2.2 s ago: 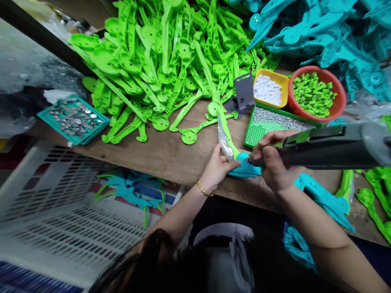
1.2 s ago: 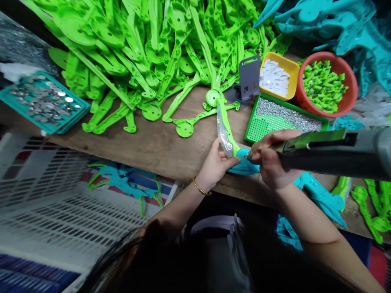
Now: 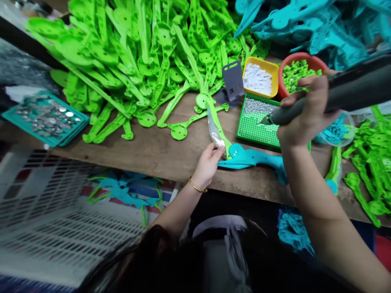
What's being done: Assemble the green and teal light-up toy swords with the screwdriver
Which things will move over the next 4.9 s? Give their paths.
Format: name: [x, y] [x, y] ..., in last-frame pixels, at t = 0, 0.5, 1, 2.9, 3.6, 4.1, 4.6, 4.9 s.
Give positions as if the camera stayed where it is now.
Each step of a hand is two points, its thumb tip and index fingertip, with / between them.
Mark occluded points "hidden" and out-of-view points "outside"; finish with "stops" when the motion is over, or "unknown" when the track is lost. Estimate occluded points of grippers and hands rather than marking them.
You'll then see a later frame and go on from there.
grey electric screwdriver: [339, 94] [292, 146] [306, 120] [291, 176] [310, 119] [318, 94] [320, 94] [301, 153]
green and teal light-up toy sword: [280, 167] [273, 169] [277, 167] [278, 179] [276, 179] [276, 170] [276, 171] [278, 174]
left hand: [228, 147]/[226, 147] [227, 147]/[225, 149] [228, 150]/[226, 146] [220, 162]/[218, 160] stops
right hand: [312, 83]/[316, 81] [241, 153]/[252, 135] [276, 112]/[286, 97] [242, 176]/[252, 158] unknown

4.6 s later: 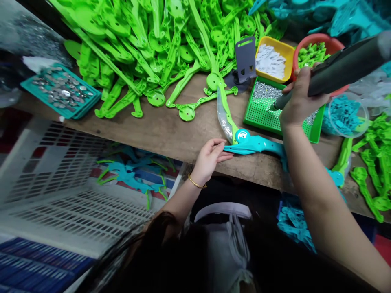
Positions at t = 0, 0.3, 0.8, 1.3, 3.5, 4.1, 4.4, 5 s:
grey electric screwdriver: [339, 72] [319, 118] [310, 125] [302, 132] [350, 118] [355, 83] [352, 83] [365, 140]
left hand: [227, 142]/[225, 143] [227, 142]/[224, 143] [227, 142]/[226, 144] [228, 143]/[226, 142] [253, 157]/[244, 144] [262, 155]/[257, 145] [262, 155]/[257, 146] [261, 154]/[259, 142]
right hand: [310, 64]/[319, 66] [297, 109]/[308, 96] unknown

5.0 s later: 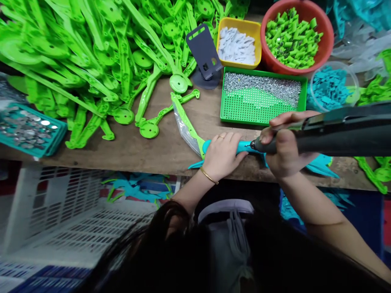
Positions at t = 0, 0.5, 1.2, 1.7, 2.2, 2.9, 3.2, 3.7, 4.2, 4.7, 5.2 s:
grey electric screwdriver: [333, 134] [333, 94] [333, 55] [365, 107] [348, 82] [334, 60] [390, 54] [352, 148] [347, 137] [345, 44] outside
green and teal light-up toy sword: [269, 152] [265, 153] [259, 146] [258, 146] [256, 144] [254, 143] stops
left hand: [245, 152]/[241, 139] [240, 150]/[235, 144] [244, 149]/[242, 140] [244, 149]/[241, 141] [241, 145]/[240, 136] [255, 161]/[250, 131] stops

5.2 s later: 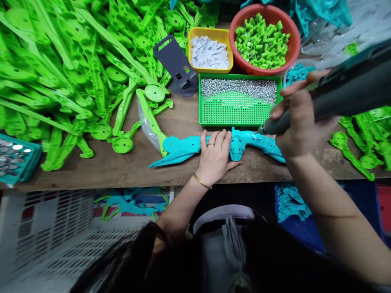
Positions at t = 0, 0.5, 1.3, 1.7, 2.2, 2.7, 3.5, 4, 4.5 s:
grey electric screwdriver: [339, 91] [320, 111] [306, 54] [370, 43] [333, 105] [322, 97] [334, 51] [347, 123] [347, 97]
green and teal light-up toy sword: [236, 143] [236, 144] [224, 145] [225, 143] [223, 143] [222, 143] [223, 143] [222, 144] [220, 144]
left hand: [241, 161]/[231, 133] [241, 160]/[232, 133] [236, 162]/[222, 133] [251, 147]/[242, 130] [250, 146]/[241, 132] [250, 145]/[241, 131] [251, 147]/[242, 131] [249, 145]/[245, 130] [244, 146]/[239, 133]
right hand: [297, 89]/[308, 74] [265, 121]/[271, 108] [267, 63]/[270, 65] [312, 50]/[314, 46] [266, 118]/[272, 107] [271, 103]/[275, 94] [291, 51]/[292, 50] [289, 129]/[294, 113] [283, 110]/[296, 91]

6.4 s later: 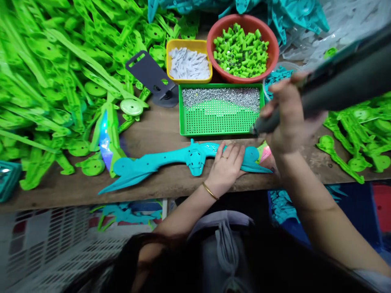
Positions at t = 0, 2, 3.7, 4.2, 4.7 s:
grey electric screwdriver: [339, 80] [343, 87] hidden [323, 61] [290, 66]
green and teal light-up toy sword: [195, 158] [194, 157] [190, 159] [187, 162] [187, 162]
left hand: [248, 167]/[245, 149] [256, 174]/[245, 146] [250, 169]/[241, 147] [250, 179]/[240, 152] [250, 183]/[241, 153]
right hand: [280, 81]/[280, 77] [290, 96]/[291, 89] unknown

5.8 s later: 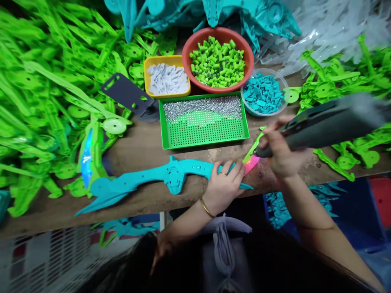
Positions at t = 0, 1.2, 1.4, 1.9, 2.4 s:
grey electric screwdriver: [324, 125] [268, 80] [337, 80] [336, 98] [331, 94]
left hand: [247, 185]/[244, 165] [246, 188]/[244, 166] [244, 192]/[243, 170] [245, 192]/[242, 171] [243, 195]/[244, 171]
right hand: [268, 128]/[274, 118] [234, 81]/[238, 82] [288, 84]/[298, 73] [294, 100]/[299, 100] [282, 104]/[285, 97]

